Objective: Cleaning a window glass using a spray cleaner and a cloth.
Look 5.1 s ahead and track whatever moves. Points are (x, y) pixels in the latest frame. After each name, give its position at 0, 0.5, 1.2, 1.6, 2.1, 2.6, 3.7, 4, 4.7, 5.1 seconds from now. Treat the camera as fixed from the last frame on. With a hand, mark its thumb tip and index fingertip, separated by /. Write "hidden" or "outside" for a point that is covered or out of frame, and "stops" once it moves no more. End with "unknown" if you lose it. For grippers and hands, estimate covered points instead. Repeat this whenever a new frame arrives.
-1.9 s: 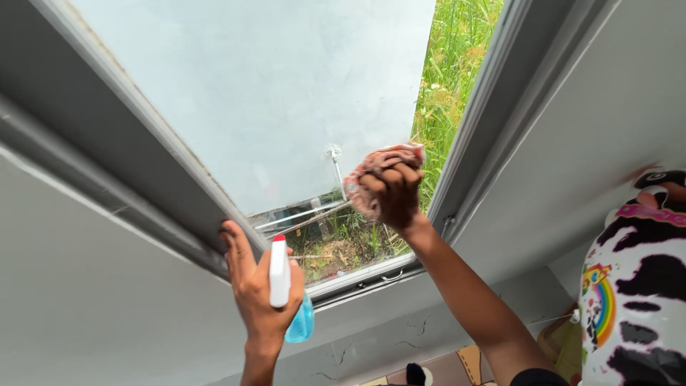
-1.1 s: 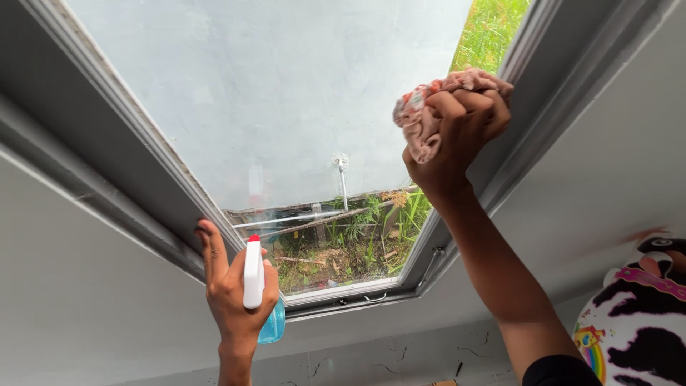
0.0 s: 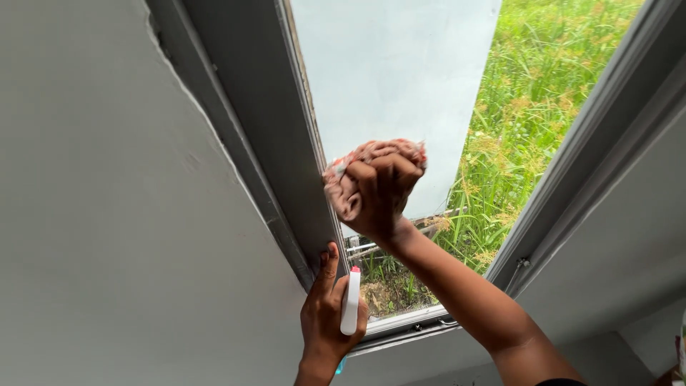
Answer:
spray bottle with white head and blue liquid: (349, 311) (339, 312) (351, 300) (350, 303) (372, 320) (365, 333) (362, 334) (361, 329) (373, 319) (375, 320)
crumpled pink cloth: (370, 174) (368, 215) (429, 210) (468, 195) (480, 187) (390, 218) (396, 202) (377, 215) (506, 143) (508, 147)
left hand: (356, 299)/(351, 277) (347, 296)/(344, 280) (352, 275)/(344, 269) (353, 279)/(345, 267) (370, 295)/(366, 287) (374, 312)/(369, 290) (374, 317)/(368, 304) (374, 311)/(363, 286) (376, 296)/(375, 283) (382, 301)/(379, 291)
right hand: (336, 175)/(353, 171) (347, 226)/(355, 217) (402, 219)/(414, 213) (447, 199)/(458, 196) (456, 195)/(472, 183) (365, 224)/(372, 217) (368, 213)/(391, 192) (368, 229)/(359, 212) (485, 147)/(495, 140) (486, 149)/(494, 149)

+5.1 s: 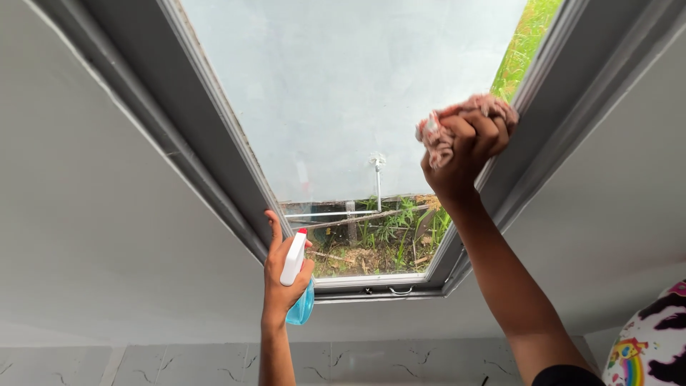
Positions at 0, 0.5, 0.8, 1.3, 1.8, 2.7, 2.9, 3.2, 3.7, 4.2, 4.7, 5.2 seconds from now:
spray bottle with white head and blue liquid: (296, 274) (298, 278) (290, 285) (280, 291) (277, 290) (279, 287) (278, 286) (281, 285) (297, 272) (290, 272) (300, 274) (293, 278)
crumpled pink cloth: (461, 125) (394, 184) (333, 192) (317, 209) (305, 178) (308, 189) (326, 199) (417, 198) (349, 187) (449, 173) (399, 177) (322, 185)
left hand: (307, 259)/(308, 248) (311, 268)/(293, 220) (306, 276)/(311, 262) (296, 286)/(299, 270) (294, 286)/(292, 257) (295, 280)/(298, 264) (297, 279)/(296, 267) (298, 276)/(301, 263) (313, 261)/(314, 248) (305, 257)/(306, 240) (314, 261)/(314, 253) (309, 266)/(308, 246)
right hand: (438, 124)/(446, 125) (370, 176)/(379, 180) (312, 193)/(317, 185) (293, 210)/(292, 204) (277, 171)/(273, 168) (277, 187)/(277, 185) (300, 200)/(298, 197) (386, 189)/(393, 187) (327, 184)/(333, 183) (412, 174)/(422, 171) (376, 168)/(384, 170) (299, 193)/(297, 186)

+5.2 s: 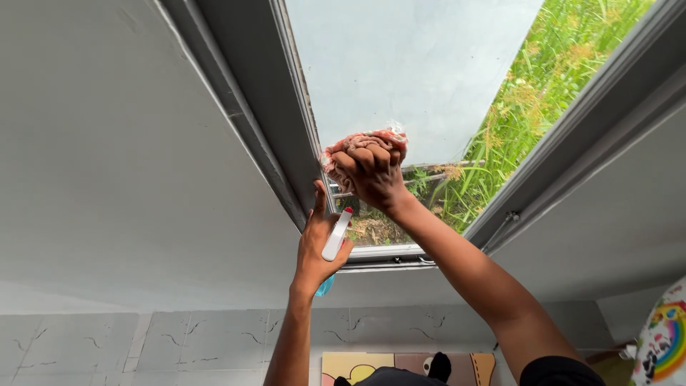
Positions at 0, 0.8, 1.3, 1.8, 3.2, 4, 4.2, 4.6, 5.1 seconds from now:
spray bottle with white head and blue liquid: (332, 248) (324, 228) (324, 224) (343, 236) (311, 241) (304, 244) (307, 243) (319, 241) (338, 242)
crumpled pink cloth: (362, 153) (504, 124) (501, 96) (456, 153) (348, 150) (385, 138) (352, 144) (388, 162) (487, 150)
left hand: (347, 236)/(346, 216) (328, 211)/(328, 196) (323, 205)/(316, 187) (342, 215)/(336, 197) (320, 226)/(311, 194) (317, 229)/(320, 201) (318, 228)/(315, 193) (330, 225)/(321, 194) (346, 222)/(343, 202)
right hand: (338, 162)/(338, 154) (467, 127)/(483, 124) (473, 111)/(475, 84) (430, 168)/(429, 148) (323, 155)/(324, 134) (354, 145)/(365, 119) (321, 154)/(322, 130) (361, 171)/(358, 153) (455, 155)/(480, 134)

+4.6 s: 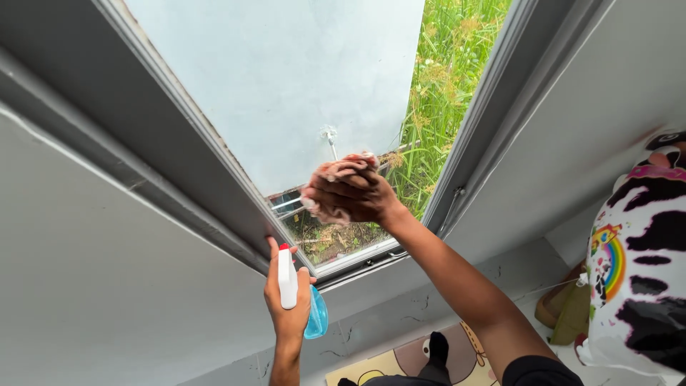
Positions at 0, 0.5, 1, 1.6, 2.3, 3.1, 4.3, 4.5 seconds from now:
spray bottle with white head and blue liquid: (297, 291) (316, 284) (333, 282) (322, 298) (299, 308) (361, 264) (300, 316) (291, 325)
crumpled pink cloth: (340, 187) (428, 146) (420, 112) (336, 157) (315, 201) (420, 137) (304, 203) (308, 215)
left hand: (303, 270)/(283, 240) (318, 260)/(309, 241) (331, 259)/(314, 237) (319, 276)/(309, 257) (302, 286)/(300, 267) (367, 244)/(354, 215) (305, 296)/(299, 275) (299, 302)/(295, 281)
right hand: (317, 204)/(308, 188) (401, 159)/(417, 134) (389, 123)/(399, 96) (306, 174)/(304, 148) (301, 213)/(284, 201) (403, 149)/(410, 120) (279, 217)/(269, 199) (283, 227)/(275, 212)

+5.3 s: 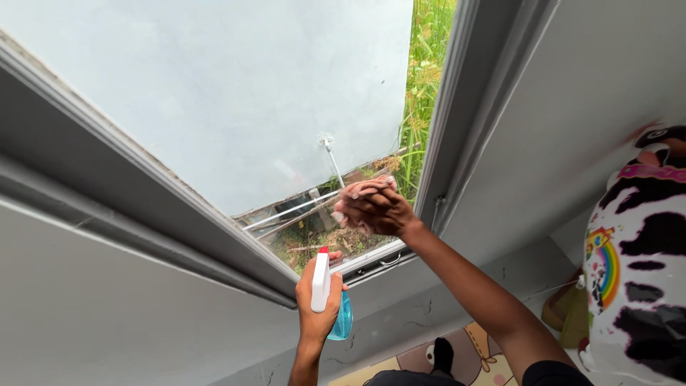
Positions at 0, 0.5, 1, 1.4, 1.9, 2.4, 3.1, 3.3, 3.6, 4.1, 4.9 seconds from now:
spray bottle with white head and blue liquid: (327, 294) (354, 273) (339, 289) (317, 318) (308, 312) (350, 282) (358, 264) (359, 264) (357, 266) (348, 284) (328, 311)
crumpled pink cloth: (364, 202) (404, 151) (378, 169) (320, 203) (302, 213) (448, 120) (429, 112) (431, 123) (434, 131) (425, 172) (442, 187)
left hand: (336, 274)/(336, 254) (361, 251)/(357, 233) (342, 267)/(338, 250) (318, 295)/(311, 276) (315, 289)/(314, 271) (361, 264)/(361, 246) (368, 245)/(367, 228) (369, 246)/(368, 229) (367, 247)/(366, 230) (359, 265)/(360, 247) (342, 296)/(344, 278)
right hand: (343, 219)/(335, 204) (379, 160)/(384, 144) (351, 184)/(347, 164) (291, 225)/(282, 200) (283, 230)/(269, 218) (413, 129)/(423, 109) (403, 128)/(425, 91) (405, 138)/(424, 102) (409, 143)/(429, 111) (405, 181)/(422, 151) (441, 185)/(449, 165)

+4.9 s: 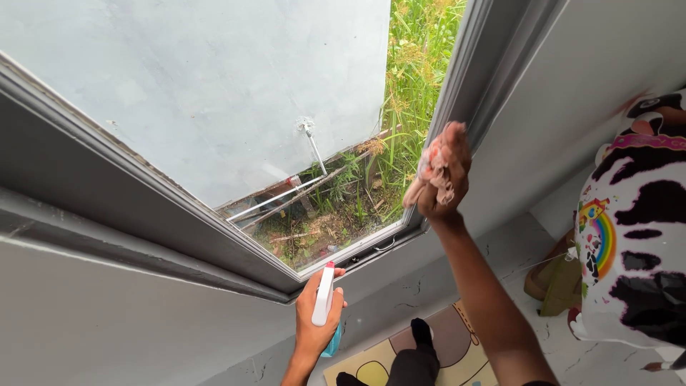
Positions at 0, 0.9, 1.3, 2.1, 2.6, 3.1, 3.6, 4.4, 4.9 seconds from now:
spray bottle with white head and blue liquid: (325, 307) (367, 272) (380, 277) (379, 289) (331, 319) (284, 345) (281, 353) (316, 323) (378, 279)
crumpled pink cloth: (437, 172) (422, 131) (414, 138) (413, 140) (322, 179) (256, 204) (286, 230) (321, 209) (422, 137)
left hand: (338, 290)/(339, 271) (370, 253)/(362, 236) (379, 255)/(367, 240) (378, 269)/(367, 254) (333, 298)/(322, 282) (290, 325)/(281, 306) (291, 337)/(288, 318) (328, 308)/(327, 288) (390, 265)/(387, 246)
right hand: (435, 170)/(444, 148) (399, 126)/(386, 104) (380, 154)/(366, 136) (393, 151)/(396, 125) (296, 199)/(296, 163) (234, 233)/(236, 179) (263, 254)/(272, 214) (302, 220)/(298, 221) (404, 137)/(405, 133)

